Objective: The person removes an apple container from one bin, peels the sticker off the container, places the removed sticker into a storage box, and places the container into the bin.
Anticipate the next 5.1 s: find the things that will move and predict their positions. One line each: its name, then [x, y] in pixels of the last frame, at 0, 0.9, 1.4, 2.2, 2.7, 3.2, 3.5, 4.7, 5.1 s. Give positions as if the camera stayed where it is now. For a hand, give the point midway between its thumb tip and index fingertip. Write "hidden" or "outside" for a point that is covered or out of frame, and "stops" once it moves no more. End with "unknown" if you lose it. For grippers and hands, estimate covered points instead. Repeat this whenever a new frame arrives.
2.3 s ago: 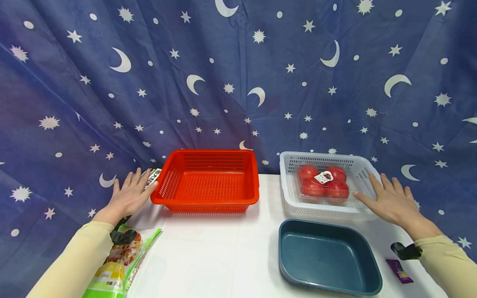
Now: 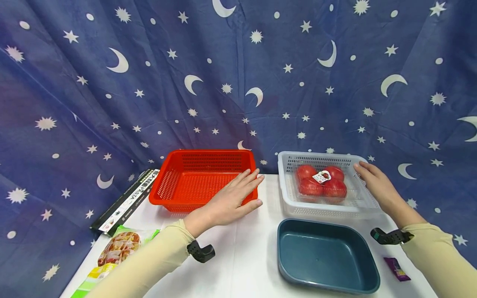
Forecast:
white sticker with a fruit picture: [322, 176] [322, 176] [322, 176] [322, 176] [322, 176] [322, 176] [322, 176] [313, 173] [314, 172]
left hand: [262, 189] [286, 202] [286, 197] [291, 197] stops
right hand: [357, 163] [357, 173] [358, 174] [353, 177] [352, 179] [349, 178] [349, 179] [340, 171] [339, 171]

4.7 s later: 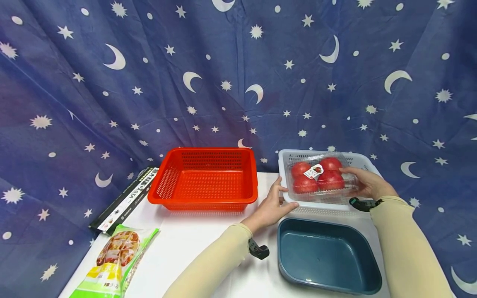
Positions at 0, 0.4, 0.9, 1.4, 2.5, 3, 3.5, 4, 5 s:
clear plastic container of red apples: [319, 176] [320, 176] [324, 170] [326, 165] [320, 171] [306, 181] [291, 189] [281, 196] [256, 213]
white sticker with a fruit picture: [314, 171] [315, 171] [320, 164] [323, 158] [318, 163] [303, 174] [289, 182] [279, 188] [252, 207]
left hand: [292, 197] [292, 197] [292, 197] [292, 197] [279, 181] [264, 179] [254, 182] [246, 191] [220, 207]
right hand: [342, 170] [341, 170] [348, 163] [353, 158] [352, 165] [337, 172] [324, 176] [313, 183] [287, 203]

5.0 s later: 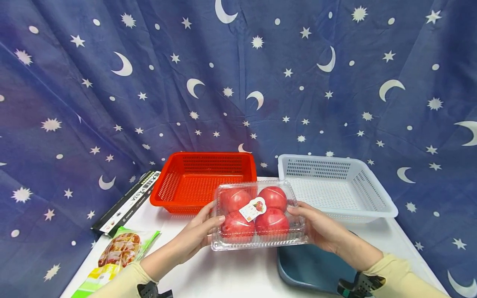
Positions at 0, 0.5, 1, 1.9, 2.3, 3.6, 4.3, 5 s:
clear plastic container of red apples: [256, 214] [242, 225] [230, 237] [219, 251] stops
white sticker with a fruit picture: [253, 209] [237, 220] [225, 230] [214, 244] [212, 245] stops
left hand: [221, 208] [205, 219] [193, 229] [183, 241] [182, 242] [184, 245] [182, 240] [184, 254]
right hand: [287, 205] [273, 215] [261, 226] [249, 244] [245, 247] [245, 248] [252, 241] [240, 223]

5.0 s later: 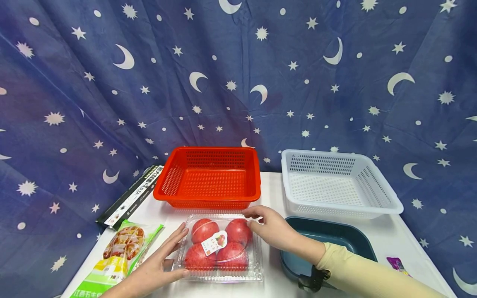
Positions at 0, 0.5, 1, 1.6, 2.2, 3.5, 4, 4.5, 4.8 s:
right hand: [243, 218] [227, 231] [224, 234] [224, 234] [223, 233] [215, 231] [218, 224] [221, 223] [223, 220]

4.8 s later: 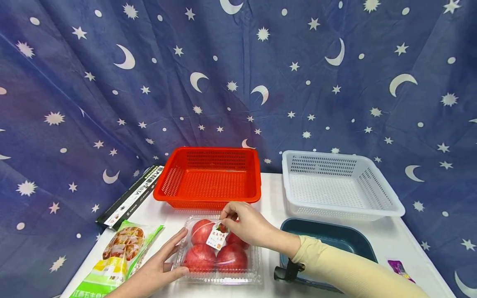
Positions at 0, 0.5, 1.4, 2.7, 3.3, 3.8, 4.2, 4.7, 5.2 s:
white sticker with a fruit picture: [218, 236] [230, 229] [264, 220] [300, 233] [309, 249] [307, 255] [306, 255] stops
right hand: [222, 222] [234, 217] [268, 210] [302, 222] [308, 236] [304, 242] [304, 244] [303, 246] [302, 237]

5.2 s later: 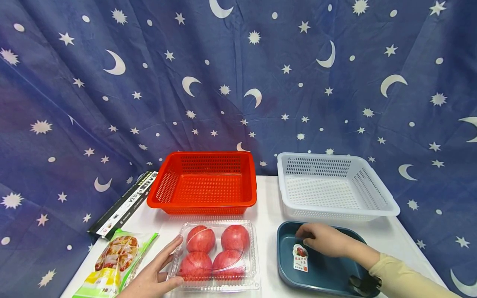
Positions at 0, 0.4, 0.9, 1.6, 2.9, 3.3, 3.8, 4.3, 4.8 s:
right hand: [298, 240] [288, 227] [265, 227] [246, 237] [243, 247] stops

